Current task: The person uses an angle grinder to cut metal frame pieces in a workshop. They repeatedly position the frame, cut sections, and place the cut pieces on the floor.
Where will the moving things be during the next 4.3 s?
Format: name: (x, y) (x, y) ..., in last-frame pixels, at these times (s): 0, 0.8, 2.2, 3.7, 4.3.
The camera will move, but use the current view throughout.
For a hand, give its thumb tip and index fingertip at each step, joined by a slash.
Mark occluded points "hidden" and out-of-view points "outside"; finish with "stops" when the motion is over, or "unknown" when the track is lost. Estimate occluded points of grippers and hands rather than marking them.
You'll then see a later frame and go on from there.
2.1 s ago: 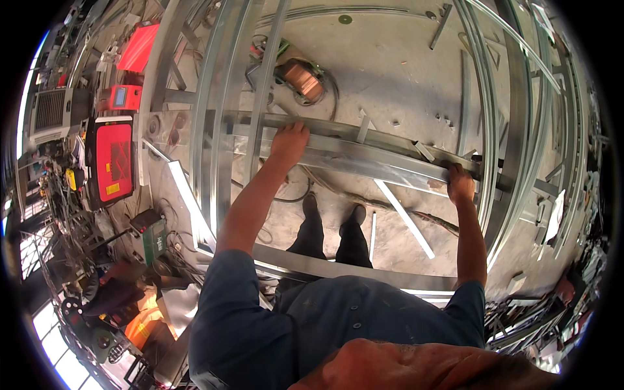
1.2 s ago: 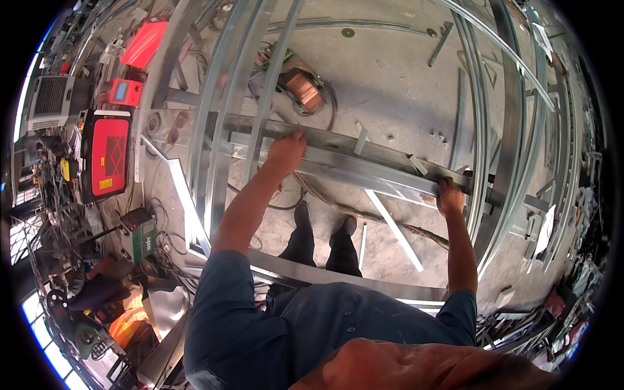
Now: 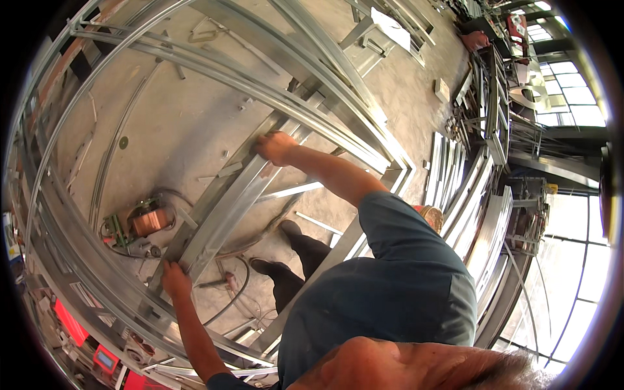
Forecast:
galvanized steel crossbar: (227, 210) (223, 206) (244, 195) stops
short square steel tube: (291, 191) (291, 191) (291, 191) (387, 214) (470, 219)
left hand: (180, 271)/(175, 267) (187, 278)/(170, 266) (328, 278)/(313, 264) (349, 244)/(339, 231) (351, 235)/(342, 227)
right hand: (269, 156)/(261, 151) (261, 167)/(258, 151) (394, 229)/(392, 221) (405, 227)/(398, 228) (448, 251)/(447, 240)

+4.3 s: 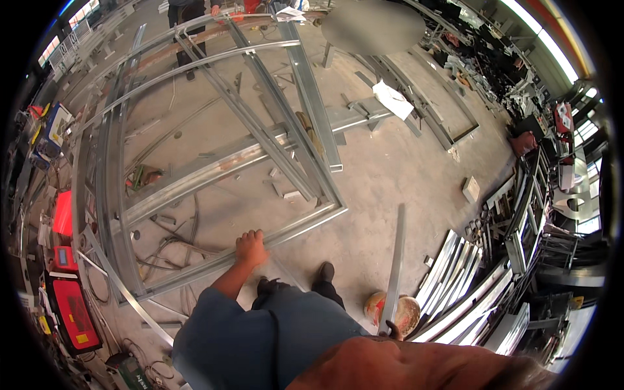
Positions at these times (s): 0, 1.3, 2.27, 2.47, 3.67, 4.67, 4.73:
short square steel tube: (395, 278) (457, 79) (356, 87) (348, 86) (339, 101) (350, 109) (350, 109)
left hand: (266, 251)/(258, 236) (256, 258)/(244, 245) (376, 99)/(360, 100) (364, 94)/(354, 97) (358, 138)/(350, 145) (366, 295)/(356, 301) (357, 303)/(347, 309)
right hand: (381, 331)/(386, 320) (449, 95)/(460, 79) (339, 102)/(338, 108) (333, 102)/(331, 106) (330, 105)/(332, 104) (301, 242)/(286, 234) (293, 251)/(278, 243)

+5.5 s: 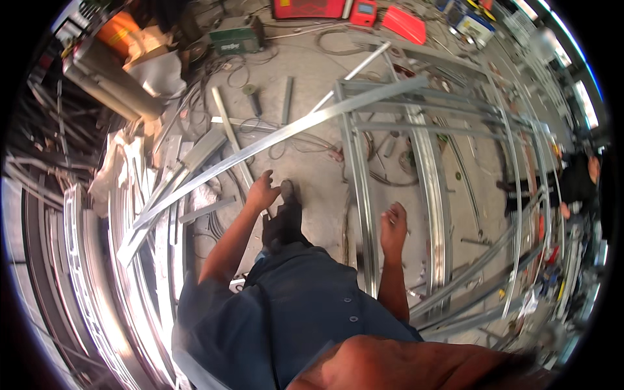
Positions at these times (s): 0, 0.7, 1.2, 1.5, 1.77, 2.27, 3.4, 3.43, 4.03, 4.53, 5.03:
long galvanized steel tube: (263, 144) (279, 141) (264, 156) (238, 170) (203, 190) (168, 227) hidden hidden hidden hidden hidden
long galvanized steel tube: (434, 129) (434, 129) (434, 129) (434, 129) (434, 129) (434, 129) (434, 129) (434, 129) (458, 123) (442, 124) (416, 135)
left hand: (280, 189)/(269, 171) (267, 156)/(266, 154) (265, 158)/(261, 155) (234, 184)/(234, 179) (192, 206)/(191, 201) (210, 183)/(209, 179) (323, 109)/(326, 102) (333, 115)/(337, 107) (370, 141)/(379, 135) (324, 142)/(338, 133) (228, 153)/(243, 141)
right hand: (383, 216)/(395, 204) (407, 113)/(400, 90) (391, 74)/(380, 58) (359, 58)/(345, 48) (306, 79)/(300, 74) (210, 162)/(198, 155) (310, 140)/(317, 134) (315, 143)/(323, 137) (365, 162)/(374, 161) (378, 137)/(385, 143) (399, 143)/(408, 161)

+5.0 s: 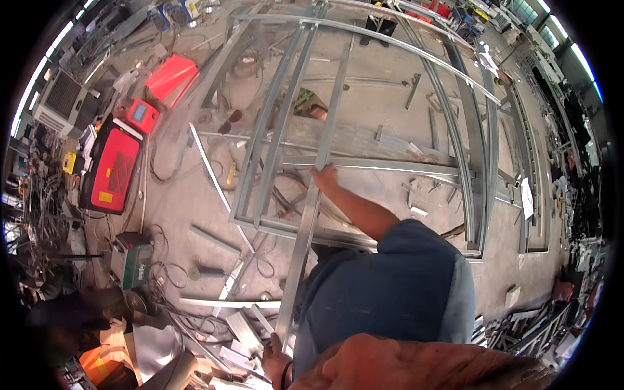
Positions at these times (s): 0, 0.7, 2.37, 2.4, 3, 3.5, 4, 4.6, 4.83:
long galvanized steel tube: (321, 171) (308, 215) (274, 371) (277, 372) (306, 370) (297, 387) stops
left hand: (281, 349)/(271, 334) (251, 387)/(237, 381) (264, 362)/(253, 361) (267, 361)/(256, 359) (290, 360)/(287, 361) (276, 346)/(271, 345) (258, 320)/(252, 316) (302, 211)/(300, 193) (309, 183)/(315, 164)
right hand: (308, 170)/(329, 165) (305, 180)/(309, 182) (217, 295)/(222, 301) (235, 313)/(242, 315) (274, 286)/(278, 277) (276, 312)/(275, 301) (288, 290)/(284, 278) (355, 220)/(356, 216) (362, 219)/(364, 216)

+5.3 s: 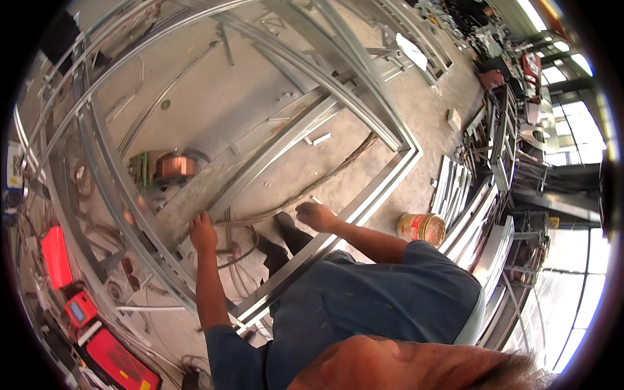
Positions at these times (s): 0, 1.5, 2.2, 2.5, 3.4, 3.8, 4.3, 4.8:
galvanized steel crossbar: (273, 151) (206, 154) (231, 157) stops
long galvanized steel tube: (382, 335) (382, 335) (382, 335) (382, 335) (374, 337) (397, 341) (407, 333) (399, 313)
left hand: (209, 226)/(205, 212) (309, 304)/(298, 309) (378, 288)/(375, 289) (390, 291)/(389, 290) (377, 240)/(379, 229) (381, 293)/(383, 287) (397, 323)/(389, 322) (402, 316)/(397, 315)
right hand: (299, 217)/(299, 210) (259, 131)/(253, 119) (302, 317)/(286, 325) (325, 324)/(313, 333) (326, 332)/(324, 337) (335, 328)/(332, 330) (341, 327)/(335, 332) (366, 313)/(359, 320)

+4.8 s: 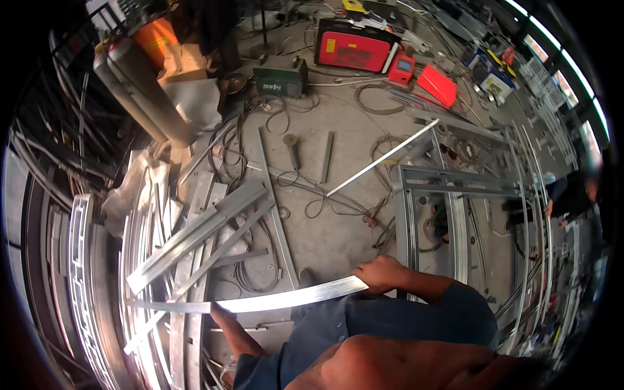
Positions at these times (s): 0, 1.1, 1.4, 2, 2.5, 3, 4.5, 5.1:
long galvanized steel tube: (244, 305) (394, 286) (431, 279) (446, 320) (432, 329) (426, 333) (413, 312) (431, 360)
left hand: (210, 300)/(214, 295) (339, 261)/(344, 240) (391, 170)/(385, 148) (445, 214)/(444, 217) (429, 256)/(431, 259) (418, 261)/(418, 267) (404, 262)/(412, 262) (418, 263)/(426, 267)
right hand: (370, 283)/(362, 273) (453, 309)/(460, 301) (441, 342)/(451, 335) (406, 387)/(409, 385) outside outside outside (391, 345)/(393, 353)

